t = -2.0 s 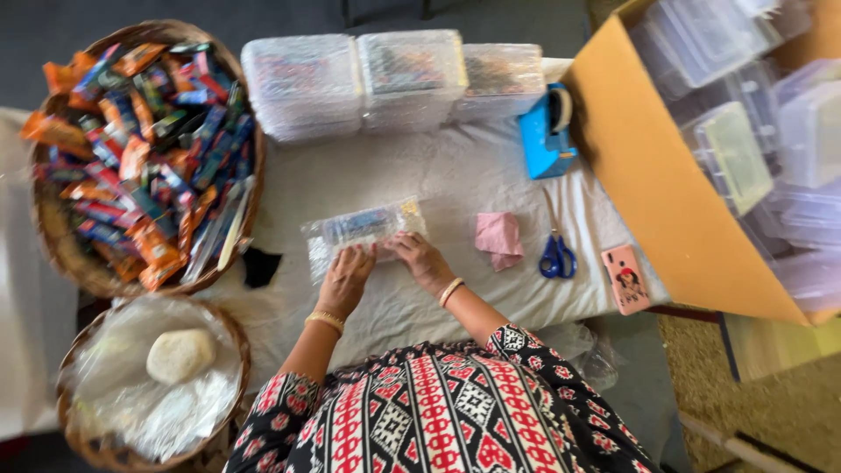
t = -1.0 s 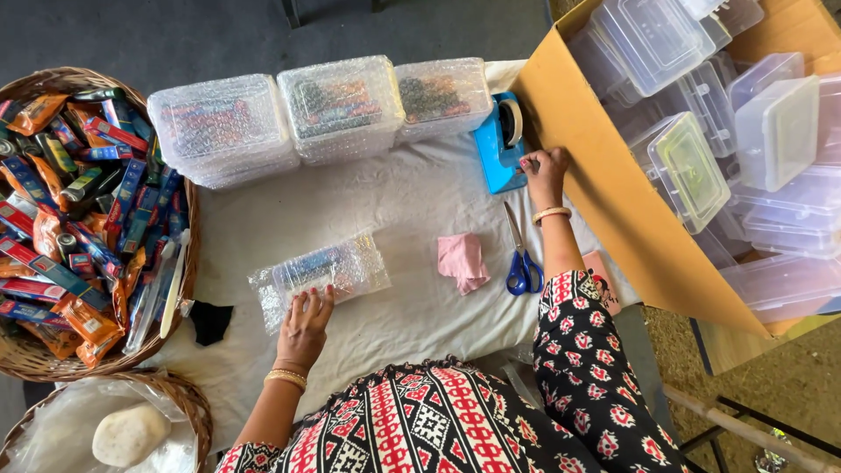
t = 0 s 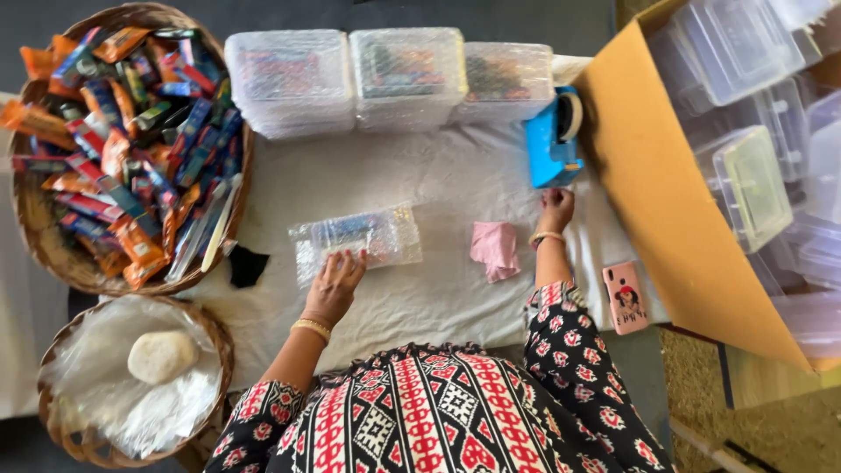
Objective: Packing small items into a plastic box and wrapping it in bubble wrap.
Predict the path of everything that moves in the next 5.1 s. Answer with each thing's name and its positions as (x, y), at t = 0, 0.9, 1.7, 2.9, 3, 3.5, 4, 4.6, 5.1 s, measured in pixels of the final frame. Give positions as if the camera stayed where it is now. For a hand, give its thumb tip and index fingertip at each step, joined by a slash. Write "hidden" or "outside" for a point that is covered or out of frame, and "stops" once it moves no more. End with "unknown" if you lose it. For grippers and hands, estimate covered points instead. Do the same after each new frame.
bubble-wrapped clear plastic box: (356, 240) (353, 239) (347, 237) (385, 242) (385, 238) (367, 206) (363, 217) (362, 221) (358, 223)
left hand: (342, 280)/(361, 253) (345, 275)/(358, 252) (344, 270)/(354, 246) (359, 237)/(347, 202) (362, 243)/(349, 209) (358, 237)/(332, 220) (365, 220)/(333, 188) (364, 217)/(341, 199) (354, 219)/(324, 205)
right hand: (548, 184)/(551, 187) (379, 246)/(385, 247) (381, 248)/(394, 233) (419, 252)/(436, 246) (415, 247)/(434, 241) (385, 210)/(385, 183) (383, 226)/(381, 193) (381, 209)/(392, 198) (368, 217)/(379, 198)

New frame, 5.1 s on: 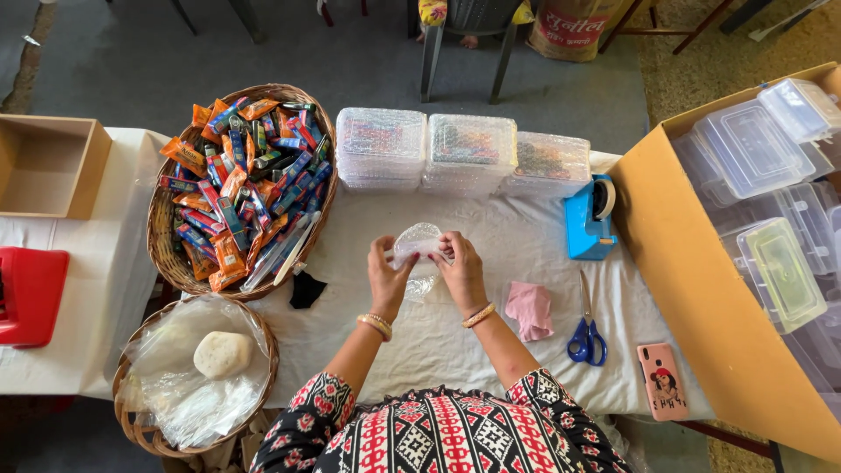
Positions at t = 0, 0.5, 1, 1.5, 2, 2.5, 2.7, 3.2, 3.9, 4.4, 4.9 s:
left hand: (417, 254)/(394, 239) (406, 257)/(403, 258) (414, 261)/(413, 257) (416, 255)/(411, 234) (414, 257)/(412, 249) (412, 268)/(417, 252) (408, 272)/(417, 258) (415, 275)/(437, 248) (413, 271)/(436, 252) stops
right hand: (430, 254)/(443, 237) (434, 253)/(443, 231) (434, 255)/(433, 224) (434, 253)/(432, 236) (439, 253)/(435, 247) (439, 267)/(436, 254) (438, 268)/(436, 255) (441, 266)/(441, 262) (441, 239)/(446, 231) (441, 242)/(445, 233) (440, 251)/(442, 235)

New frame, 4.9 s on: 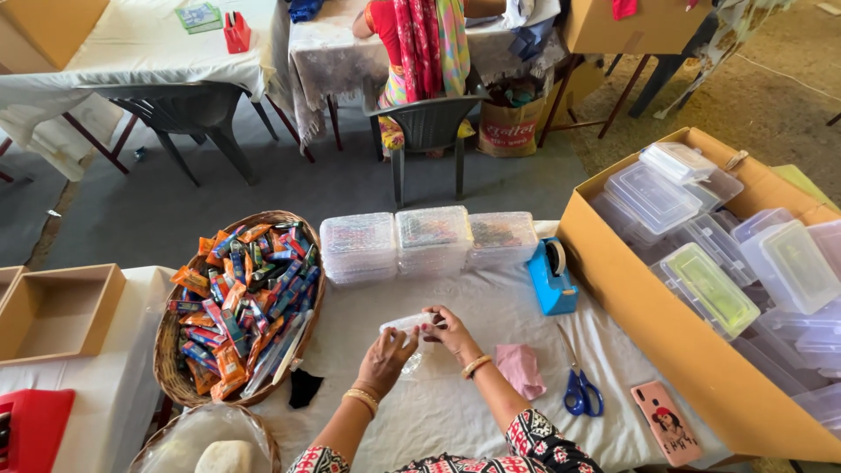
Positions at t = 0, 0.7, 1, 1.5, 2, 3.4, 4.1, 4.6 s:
right hand: (422, 326)/(423, 312) (545, 329)/(546, 323) (592, 316)/(596, 312) (570, 285)/(573, 285) (573, 285)/(576, 284) (430, 326)/(434, 328) (427, 331)/(441, 321) (433, 333)/(435, 318)

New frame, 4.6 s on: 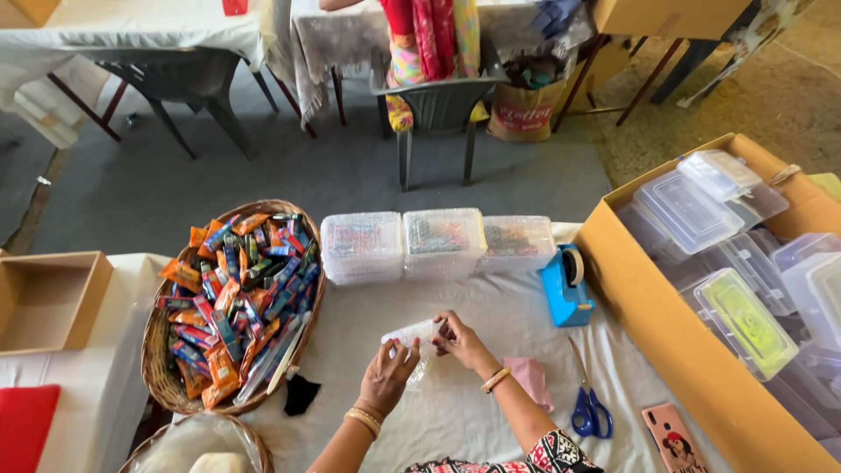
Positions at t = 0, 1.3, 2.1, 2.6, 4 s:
left hand: (401, 362)/(416, 339) (393, 365)/(401, 349) stops
right hand: (432, 339)/(435, 323) (425, 357)/(417, 346) (590, 302)/(597, 296) (584, 293)/(588, 294) (562, 330)/(565, 329)

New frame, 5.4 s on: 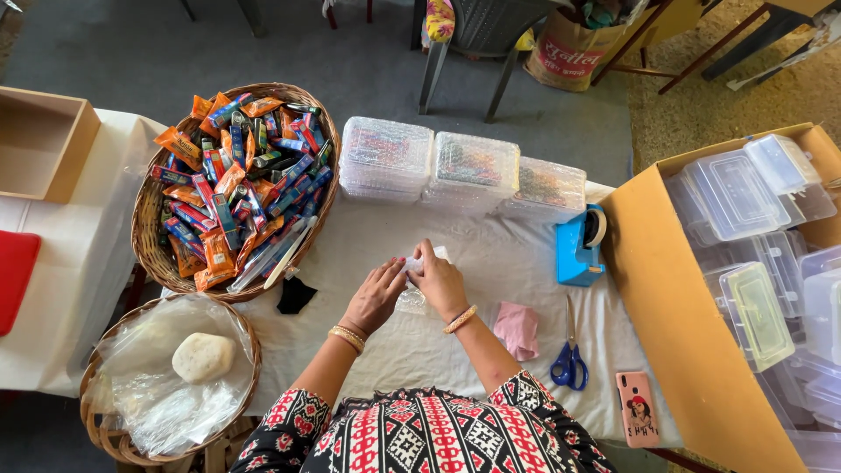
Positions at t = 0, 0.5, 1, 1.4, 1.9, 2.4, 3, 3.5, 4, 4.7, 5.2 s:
bubble-wrapped clear plastic box: (417, 277) (418, 276) (418, 276) (423, 273) (429, 273) (422, 264) (431, 272) stops
left hand: (404, 287)/(403, 275) (405, 286)/(409, 267) (395, 292)/(409, 278) (409, 290)/(411, 270) (434, 275)/(434, 235) (390, 281)/(376, 254) (422, 284)/(408, 248) (427, 276)/(413, 257) (428, 275)/(414, 256) (429, 276)/(415, 255) (426, 270)/(416, 256)
right hand: (407, 269)/(419, 258) (409, 271)/(424, 251) (414, 278)/(416, 256) (429, 279)/(436, 253) (434, 329)/(432, 321) (445, 286)/(444, 270) (439, 285)/(441, 252) (449, 269)/(447, 257) (456, 252)/(461, 248) (443, 246)/(447, 242) (437, 290)/(439, 279)

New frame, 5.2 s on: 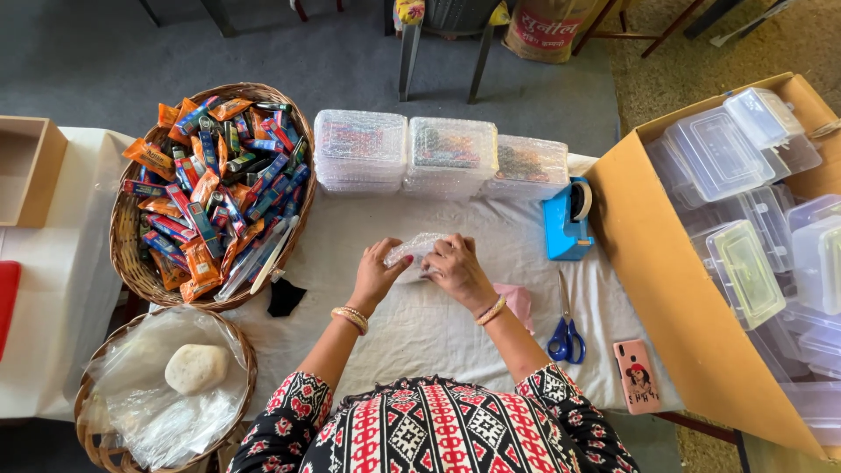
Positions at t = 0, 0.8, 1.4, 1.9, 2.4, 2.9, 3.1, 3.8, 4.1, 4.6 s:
left hand: (411, 259)/(400, 246) (417, 261)/(400, 248) (415, 257)/(401, 239) (416, 258)/(399, 238) (417, 258)/(399, 237) (410, 264)/(386, 246) (398, 254)/(387, 250) (391, 253)/(385, 253) (399, 250)/(394, 255) (406, 277)/(408, 260)
right hand: (424, 278)/(425, 268) (421, 253)/(441, 220) (433, 252)/(449, 237) (431, 247)/(445, 250) (425, 257)/(428, 248) (422, 252)/(418, 246) (421, 256)/(417, 250) (421, 257)/(410, 251) (420, 255)/(410, 250) (420, 251)/(423, 242)

